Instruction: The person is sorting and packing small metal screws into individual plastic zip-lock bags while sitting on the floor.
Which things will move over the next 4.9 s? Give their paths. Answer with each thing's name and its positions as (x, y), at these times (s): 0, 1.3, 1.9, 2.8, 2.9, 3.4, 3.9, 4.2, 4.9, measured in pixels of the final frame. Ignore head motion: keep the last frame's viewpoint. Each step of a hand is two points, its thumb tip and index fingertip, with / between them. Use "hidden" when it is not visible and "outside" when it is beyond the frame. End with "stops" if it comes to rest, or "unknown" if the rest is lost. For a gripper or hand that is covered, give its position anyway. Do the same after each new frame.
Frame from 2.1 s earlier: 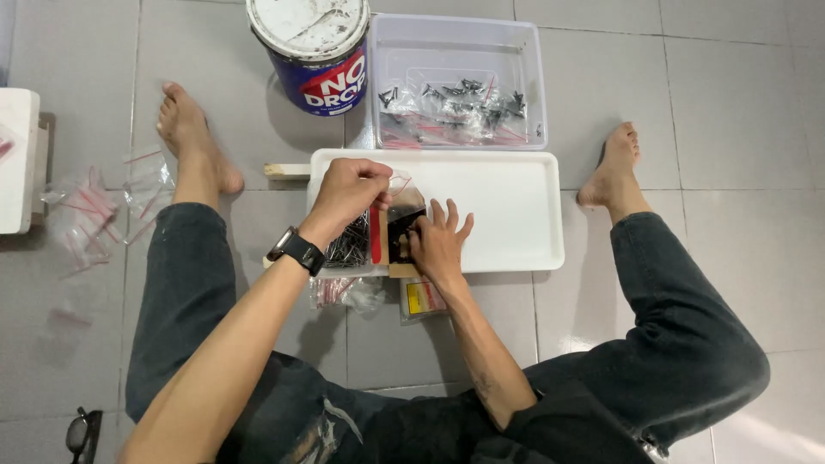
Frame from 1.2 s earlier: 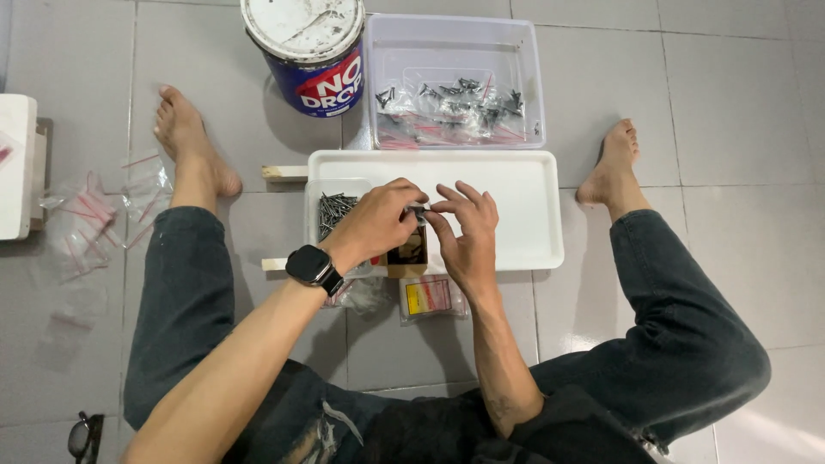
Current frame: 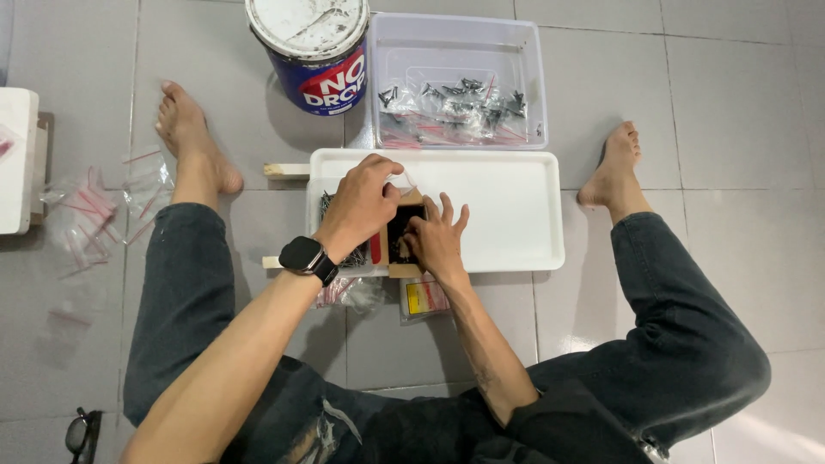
small clear zip-lock bag: (405, 186) (418, 205) (420, 209) (426, 221) (427, 223) (434, 228) stops
left hand: (389, 186)/(401, 169) (402, 203)/(419, 190) (427, 222)/(425, 197) (429, 223)/(419, 228) (430, 223)/(420, 229) (429, 225)/(413, 230) (425, 225)/(416, 229) (428, 225)/(419, 229) (432, 230)/(422, 231)
right hand: (410, 239)/(414, 230) (448, 201)/(441, 185) (432, 215)/(432, 211) (429, 225)/(429, 221) (431, 225)/(431, 221) (442, 219)/(438, 218) (439, 227)/(437, 221) stops

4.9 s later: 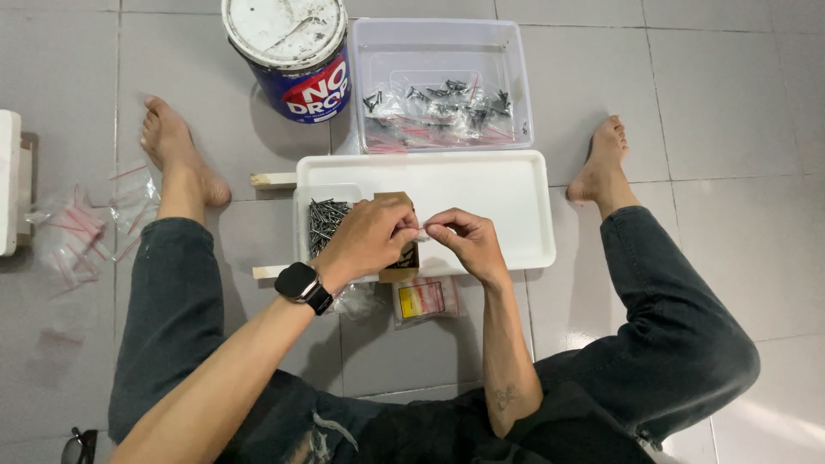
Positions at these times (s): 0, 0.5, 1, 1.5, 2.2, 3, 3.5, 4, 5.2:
small clear zip-lock bag: (419, 236) (423, 235) (435, 230) (425, 243) (449, 161) hidden hidden hidden hidden
left hand: (418, 233)/(408, 234) (423, 237)/(413, 240) (418, 229)/(409, 238) (417, 238)/(410, 230) (392, 225)/(384, 228) (371, 216)/(362, 219) (363, 215)/(366, 202) stops
right hand: (428, 232)/(427, 226) (426, 233)/(426, 230) (455, 218)/(452, 217) (440, 228)/(434, 227) (454, 159)/(450, 146) (398, 296)/(398, 303) (355, 322)/(353, 304) (356, 315)/(360, 305) (360, 316)/(358, 306)

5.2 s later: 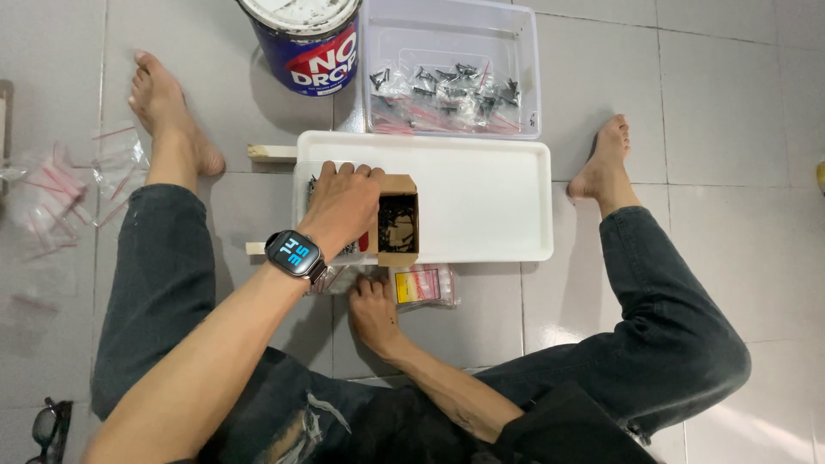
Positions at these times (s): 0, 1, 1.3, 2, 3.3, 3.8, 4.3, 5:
small clear zip-lock bag: hidden (422, 234) (417, 226) (405, 200) (416, 208) (412, 199) (403, 215) (411, 211)
left hand: (370, 196)/(371, 184) (418, 220)/(414, 224) (407, 222)/(403, 227) (399, 205)/(396, 203) (417, 221)/(407, 227) (399, 211)/(400, 212) (391, 207)/(384, 214) (393, 208)/(400, 203)
right hand: (356, 299)/(355, 290) (451, 234)/(446, 235) (453, 223)/(445, 227) (434, 210)/(453, 199) (417, 226)/(419, 222) (420, 232)/(414, 226) (407, 223)/(404, 213) (419, 211)/(413, 202)

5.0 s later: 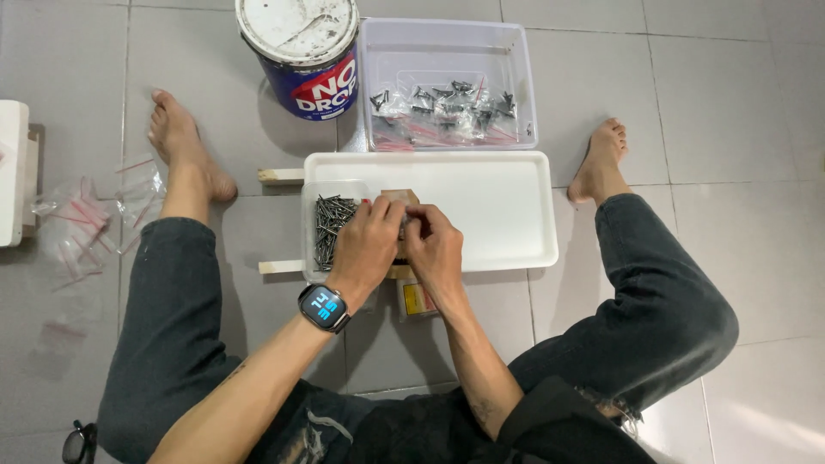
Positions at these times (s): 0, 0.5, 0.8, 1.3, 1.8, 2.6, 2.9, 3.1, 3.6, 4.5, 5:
small clear zip-lock bag: (405, 222) (412, 220) (404, 214) (399, 200) (387, 188) (396, 195) (394, 197) (397, 197) (393, 192) (401, 212) (394, 189)
left hand: (388, 220)/(394, 214) (391, 226)/(407, 225) (381, 213)/(401, 211) (375, 208)/(392, 195) (357, 184)/(379, 183) (368, 193)/(384, 188) (370, 190)/(384, 180) (373, 192)/(386, 181) (372, 192)/(388, 179) (384, 197)/(403, 199) (371, 186)/(388, 182)
right hand: (413, 221)/(406, 212) (416, 221)/(413, 214) (403, 225)/(413, 188) (402, 218)/(408, 210) (405, 219)/(407, 219) (396, 234)/(391, 230) (390, 233)/(388, 230) (391, 233)/(389, 229) (436, 203)/(435, 192) (419, 217)/(406, 206) (408, 228)/(409, 224)

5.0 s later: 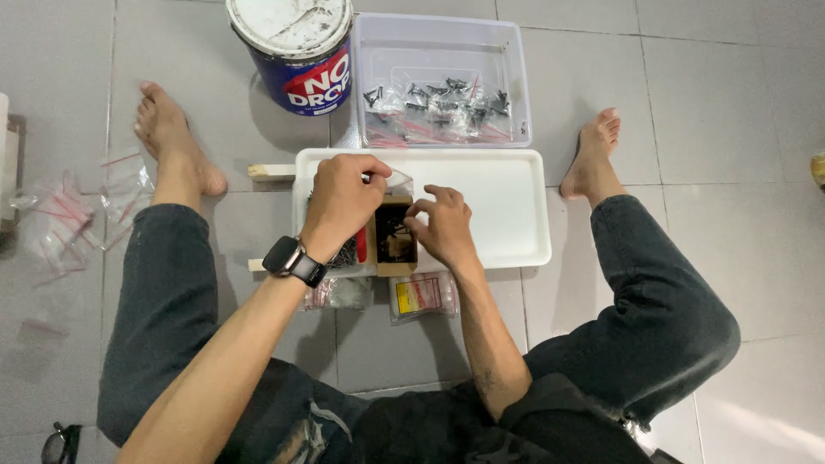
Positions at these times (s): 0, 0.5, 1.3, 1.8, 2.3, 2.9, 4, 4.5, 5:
small clear zip-lock bag: (397, 183) (397, 174) (405, 200) (408, 200) (395, 185) (393, 186) (391, 179) stops
left hand: (374, 180)/(391, 175) (374, 176)/(387, 165) (392, 198)/(405, 187) (392, 197)/(404, 187) (377, 184)/(388, 172) (375, 185)/(384, 172) (370, 181)/(379, 165) stops
right hand: (408, 223)/(409, 219) (402, 238)/(400, 227) (423, 194)/(422, 186) (428, 185)/(424, 175) (402, 241)/(399, 229) (409, 217)/(413, 217) (410, 230)/(407, 221) (397, 238)/(399, 224) (401, 232)/(403, 227)

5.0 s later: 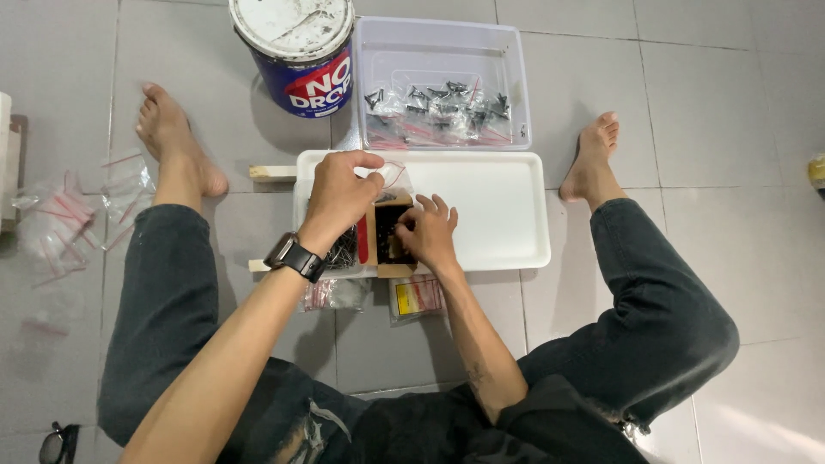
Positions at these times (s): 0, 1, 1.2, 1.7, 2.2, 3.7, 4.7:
small clear zip-lock bag: (393, 178) (391, 186) (394, 185) (387, 182) (402, 201) (400, 200) (413, 211)
left hand: (371, 180)/(380, 164) (370, 184)/(376, 171) (371, 185)/(377, 169) (369, 183)/(376, 169) (395, 201)/(407, 189) (391, 197)/(401, 184) (412, 196)/(411, 198)
right hand: (400, 232)/(402, 227) (408, 231)/(406, 219) (402, 241)/(400, 229) (406, 220)/(408, 217) (419, 198)/(415, 193) (411, 194)/(414, 187) (427, 196)/(427, 184)

